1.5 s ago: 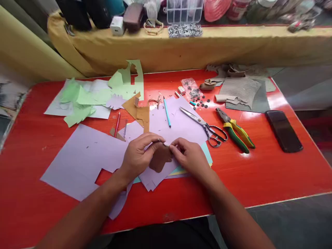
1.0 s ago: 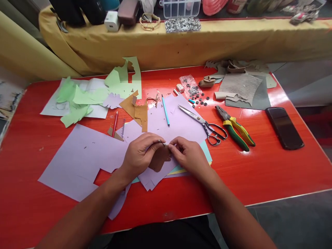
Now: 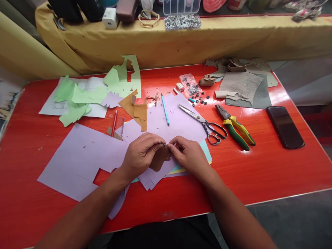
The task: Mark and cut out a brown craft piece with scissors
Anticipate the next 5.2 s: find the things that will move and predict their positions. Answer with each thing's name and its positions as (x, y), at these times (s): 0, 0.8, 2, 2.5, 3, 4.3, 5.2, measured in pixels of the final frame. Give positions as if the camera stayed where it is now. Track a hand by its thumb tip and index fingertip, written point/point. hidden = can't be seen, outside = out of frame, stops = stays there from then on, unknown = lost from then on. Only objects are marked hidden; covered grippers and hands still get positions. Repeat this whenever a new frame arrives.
right hand: (169, 146)/(169, 149) (169, 146)/(169, 149) (169, 147)/(168, 150) (170, 148)/(170, 150) (170, 148)/(170, 150) (170, 148)/(170, 151) (184, 160)/(183, 163)

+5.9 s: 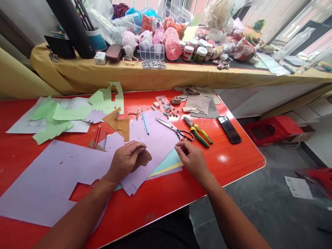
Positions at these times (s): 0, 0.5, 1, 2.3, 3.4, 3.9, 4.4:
green and yellow pliers: (197, 131) (194, 129) (196, 140) (153, 145) (155, 152) (148, 138) (160, 151)
left hand: (140, 147)/(146, 149) (140, 147)/(145, 149) (140, 147)/(145, 149) (142, 149)/(147, 156) (143, 149)/(147, 158) (143, 149)/(147, 158) (143, 150)/(149, 154)
right hand: (176, 147)/(175, 148) (194, 134)/(196, 128) (197, 135)/(191, 135) (155, 157)/(146, 139) (160, 160)/(152, 143) (156, 148)/(143, 128) (165, 161)/(158, 143)

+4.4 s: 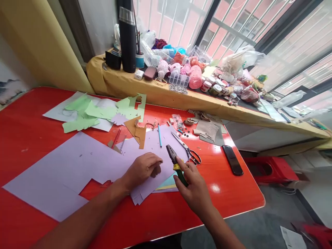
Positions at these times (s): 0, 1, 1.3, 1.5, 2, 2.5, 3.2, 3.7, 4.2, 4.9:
brown leather cutout: (156, 170) (157, 170) (156, 169) (154, 169) (153, 165) (153, 160) (154, 160) (158, 163) (158, 160) (158, 162)
green and yellow pliers: (177, 165) (181, 165) (178, 158) (180, 154) (186, 155) stops
thin metal punch rod: hidden hidden hidden hidden (149, 149) (149, 147) (141, 142) (144, 135) stops
left hand: (161, 161)/(165, 166) (160, 161)/(165, 165) (159, 159)/(162, 162) (158, 156)/(159, 158) (154, 147)/(153, 148) (151, 143)/(149, 144) (147, 144)/(143, 131) (153, 154)/(153, 156) (153, 154)/(151, 156) (154, 157)/(155, 160)
right hand: (179, 176)/(176, 157) (181, 174)/(179, 158) (179, 166)/(177, 153) (180, 161)/(180, 148) (160, 160)/(160, 153) (159, 154)/(157, 158) (160, 154)/(160, 160) (161, 155)/(158, 157) (164, 155)/(162, 157) (159, 158)/(157, 160)

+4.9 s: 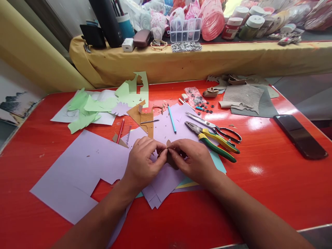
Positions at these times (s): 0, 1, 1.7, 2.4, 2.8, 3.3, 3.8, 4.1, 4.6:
brown leather cutout: (171, 155) (172, 157) (172, 160) (174, 155) (165, 140) (168, 151) (163, 147) (166, 150) (167, 151)
left hand: (164, 149)/(165, 152) (166, 148)/(164, 153) (170, 150)/(165, 158) (175, 157)/(173, 146) (157, 139)/(156, 142) (162, 144)/(165, 145) (161, 145)/(162, 139) (163, 148)/(164, 138) (165, 148)/(165, 141)
right hand: (171, 149)/(168, 151) (178, 143)/(179, 147) (173, 142)/(170, 139) (177, 138)/(179, 145) (176, 140)/(178, 147) (171, 145)/(177, 152) (165, 153)/(166, 157) (172, 145)/(169, 149) (172, 145)/(170, 147)

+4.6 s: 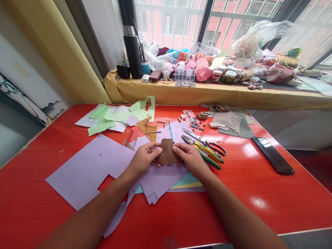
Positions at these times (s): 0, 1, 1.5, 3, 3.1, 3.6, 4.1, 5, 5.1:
left hand: (166, 149)/(165, 147) (164, 145)/(164, 147) (163, 146)/(165, 146) (163, 145)/(166, 145) (163, 145)/(166, 145) (165, 148)/(164, 142) (166, 151)/(162, 133) (161, 150)/(164, 138) (162, 152)/(167, 141)
right hand: (171, 146)/(169, 151) (170, 146)/(170, 152) (177, 139)/(173, 143) (178, 140)/(177, 140) (176, 141)/(174, 140) (172, 145)/(174, 150) (174, 144)/(172, 144) (173, 147)/(169, 141) (171, 150)/(169, 139)

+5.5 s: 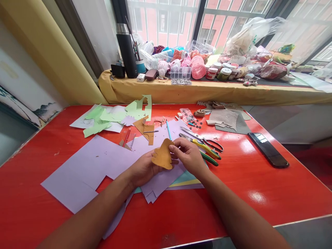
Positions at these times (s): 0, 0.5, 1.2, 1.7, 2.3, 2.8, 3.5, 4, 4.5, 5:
brown leather cutout: (163, 156) (163, 150) (168, 150) (165, 153) (165, 153) (161, 141) (165, 145) stops
left hand: (167, 154)/(173, 151) (166, 157)/(164, 134) (167, 152)/(166, 157) (165, 148)/(163, 157) (163, 146)/(165, 154) (159, 143)/(160, 142) (165, 147)/(165, 152) (165, 148)/(166, 153) (164, 148)/(167, 148) (164, 148)/(164, 153)
right hand: (169, 145)/(173, 151) (171, 143)/(173, 150) (172, 146)/(168, 147) (168, 150)/(161, 150) (171, 151)/(160, 151) (171, 143)/(170, 142) (170, 147)/(171, 150) stops

